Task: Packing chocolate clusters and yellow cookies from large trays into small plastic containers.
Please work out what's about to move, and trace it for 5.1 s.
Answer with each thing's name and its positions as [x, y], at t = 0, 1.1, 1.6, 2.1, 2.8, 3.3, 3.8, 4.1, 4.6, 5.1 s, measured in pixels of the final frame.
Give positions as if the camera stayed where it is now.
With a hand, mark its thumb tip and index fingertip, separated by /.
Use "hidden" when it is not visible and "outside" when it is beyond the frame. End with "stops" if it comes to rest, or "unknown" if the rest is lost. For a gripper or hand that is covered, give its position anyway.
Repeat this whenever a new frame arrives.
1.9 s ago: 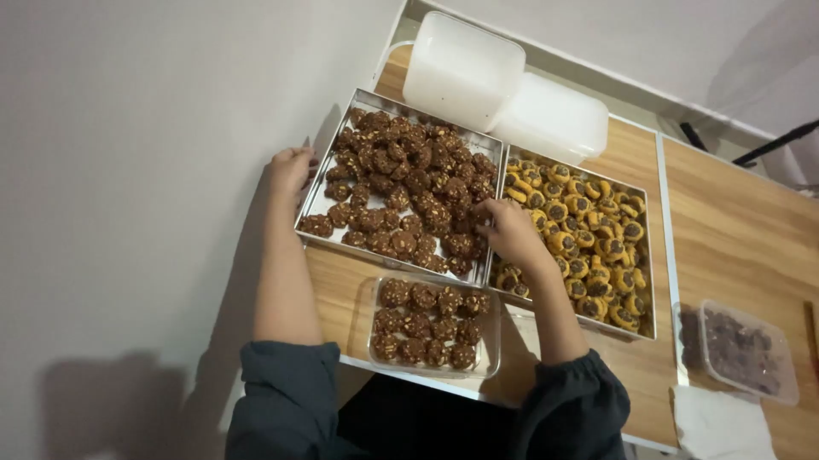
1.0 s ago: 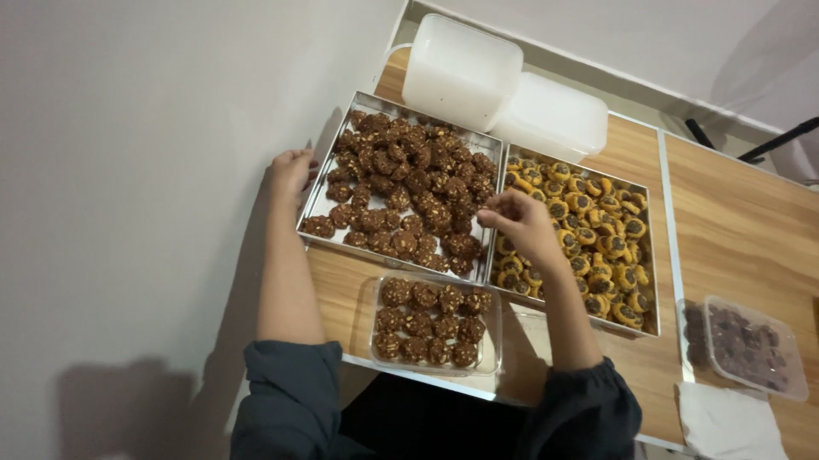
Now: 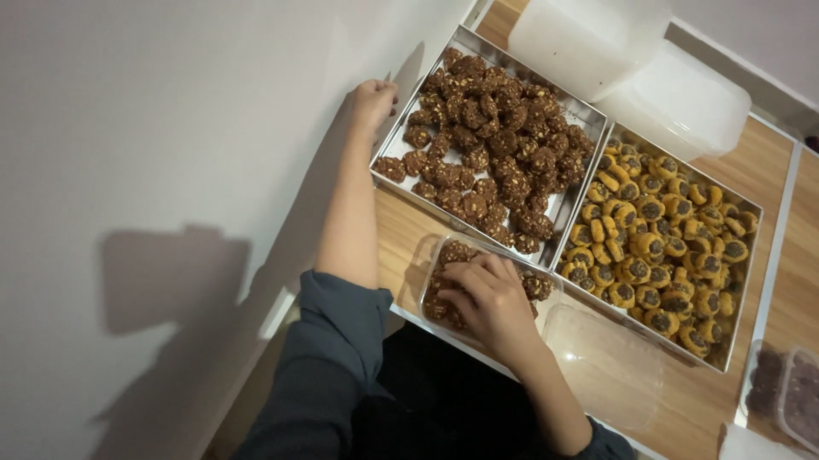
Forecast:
chocolate nut cluster: [445, 284] [454, 286] [458, 285] [479, 294] [479, 294] [479, 294] hidden hidden hidden hidden
chocolate nut cluster: hidden hidden hidden hidden [483, 129] [493, 270] [493, 303] [481, 296] stops
left hand: [393, 88]/[395, 95] [388, 72]/[390, 75] [439, 102]/[443, 93] [487, 150]/[473, 145] [502, 138]/[485, 143] [523, 284]/[499, 280] [499, 311]/[474, 308] [487, 308]/[478, 287] [475, 311]/[476, 291] [474, 308]/[471, 285]
right hand: [443, 292]/[446, 277] [447, 293]/[456, 272] [447, 296]/[458, 279] [496, 324]/[509, 302] [609, 352]/[619, 343] [537, 345]/[572, 317] [495, 330]/[511, 303] [486, 323]/[500, 295] [478, 317]/[490, 295] [492, 321]/[504, 299]

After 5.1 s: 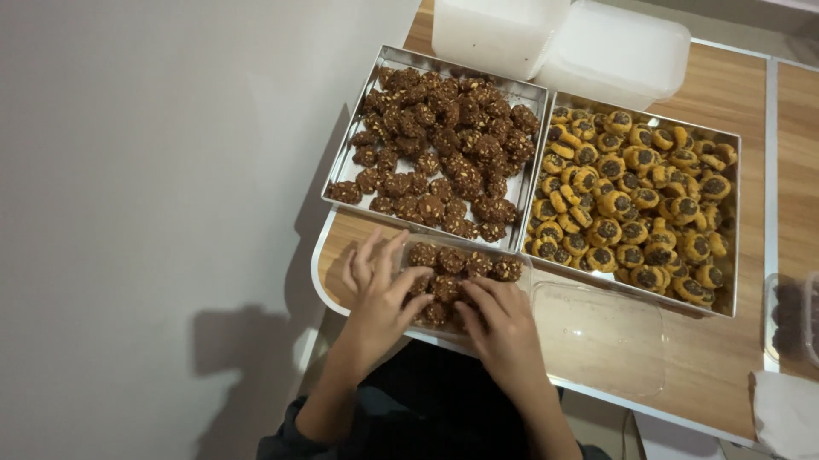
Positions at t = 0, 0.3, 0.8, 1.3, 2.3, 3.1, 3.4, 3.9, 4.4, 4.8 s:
chocolate nut cluster: hidden hidden hidden [362, 130] [479, 293] stops
chocolate nut cluster: hidden hidden hidden hidden [369, 159] [369, 159] [369, 159] [369, 159] [366, 149] [363, 141]
left hand: [436, 299]/[430, 278] [367, 256]/[363, 241] [352, 170]/[355, 157] [363, 151]/[354, 142] [483, 309]/[479, 283] [465, 306]/[459, 285] [466, 305]/[462, 287] [358, 183]/[365, 169] [382, 167]/[362, 166] [375, 159]/[358, 148]
right hand: [458, 308]/[464, 285] [589, 331]/[598, 317] [692, 361]/[705, 353] [685, 357]/[697, 352] [486, 313]/[494, 287] [477, 308]/[482, 287] [478, 311]/[484, 288] [589, 340]/[597, 321] [666, 355]/[668, 345] [671, 358]/[671, 347]

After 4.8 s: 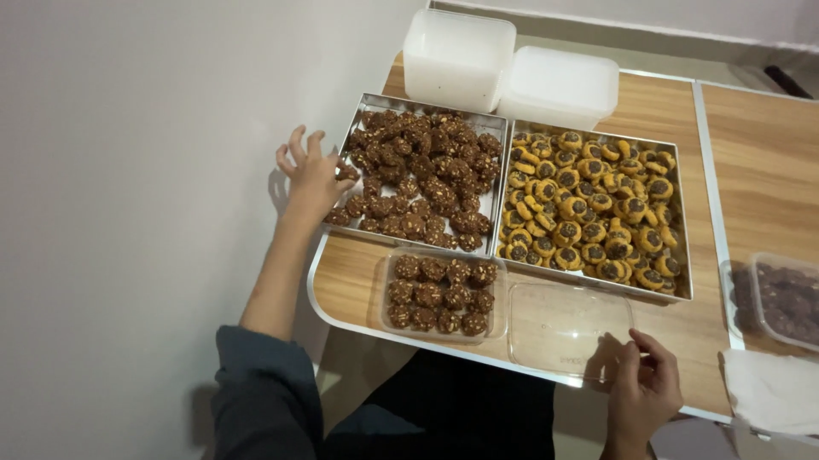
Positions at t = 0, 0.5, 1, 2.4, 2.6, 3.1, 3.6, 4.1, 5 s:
chocolate nut cluster: [346, 172] [476, 296] [490, 302] stops
chocolate nut cluster: hidden hidden hidden hidden hidden [359, 153] [359, 153] [364, 143] [400, 294]
left hand: [357, 187]/[341, 179] [484, 314]/[474, 290] [495, 320]/[477, 297] [465, 320]/[452, 292] [457, 309]/[449, 288] [342, 220]/[336, 210] [342, 169]/[352, 162] [351, 154]/[359, 158] [399, 316]/[391, 311]

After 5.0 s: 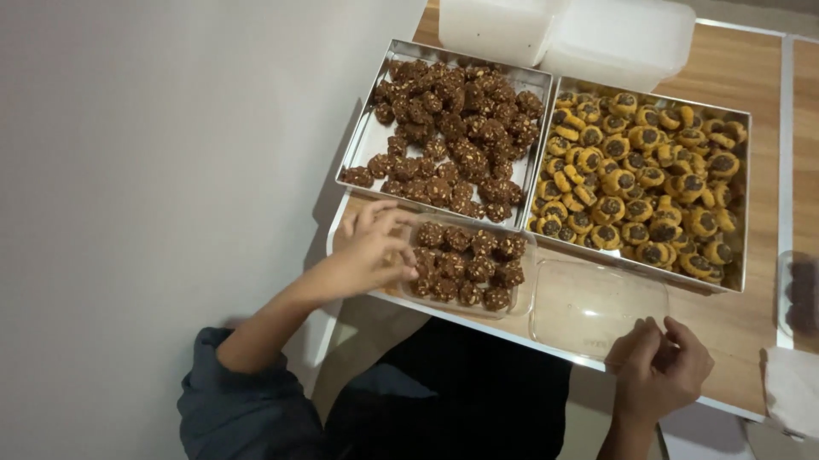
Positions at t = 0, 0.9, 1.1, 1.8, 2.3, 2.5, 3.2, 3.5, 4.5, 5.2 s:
chocolate nut cluster: hidden hidden hidden [396, 145] [396, 145] [396, 145] [396, 145] [396, 145] [400, 154] [446, 289]
left hand: [419, 282]/[410, 276] [424, 287]/[407, 288] [418, 285]/[407, 284] [396, 238]/[393, 228] [371, 177]/[357, 165] [371, 181]/[349, 181] [372, 183]/[351, 179] [373, 181]/[350, 178] [411, 182]/[390, 169] [436, 301]/[443, 282]

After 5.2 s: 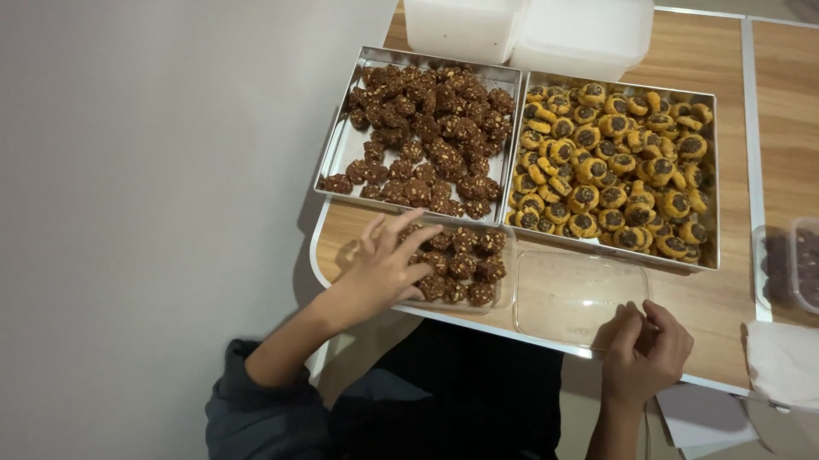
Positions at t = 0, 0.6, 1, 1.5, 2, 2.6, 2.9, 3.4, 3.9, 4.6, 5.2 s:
chocolate nut cluster: [427, 286] [426, 286] [407, 275] [426, 282] [430, 285] [426, 289] [426, 285] [426, 285] [426, 285] [426, 285] hidden
chocolate nut cluster: hidden hidden hidden hidden hidden hidden hidden hidden hidden [373, 162] [462, 293]
left hand: [418, 298]/[424, 280] [418, 301]/[418, 282] [397, 282]/[396, 258] [419, 293]/[423, 271] [427, 293]/[437, 261] [412, 301]/[426, 274] [319, 226]/[320, 193] [343, 163]/[341, 160] [365, 184]/[368, 164] [374, 182]/[366, 165] [463, 312]/[460, 281]

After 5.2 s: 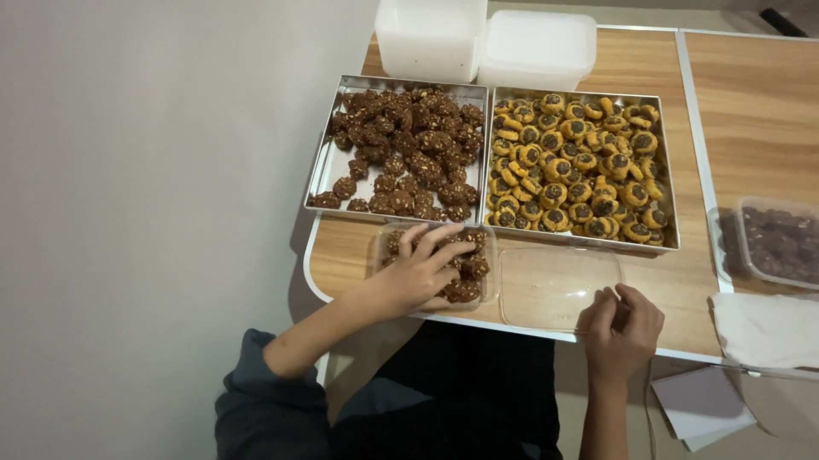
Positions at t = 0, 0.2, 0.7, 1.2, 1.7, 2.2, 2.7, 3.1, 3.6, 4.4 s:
left hand: [454, 307]/[448, 278] [447, 288]/[449, 279] [442, 305]/[455, 281] [432, 275]/[448, 281] [433, 263]/[464, 288] [444, 292]/[448, 280] [438, 296]/[463, 289] [435, 277]/[444, 277] [424, 266]/[457, 286] [442, 279]/[454, 281]
right hand: [619, 297]/[617, 289] [615, 293]/[617, 289] [613, 292]/[616, 289] [617, 298]/[614, 290] [614, 296]/[613, 290] [615, 296]/[613, 289] [613, 295]/[611, 289] [616, 295]/[612, 289] [594, 296]/[609, 288] [494, 302]/[487, 293]

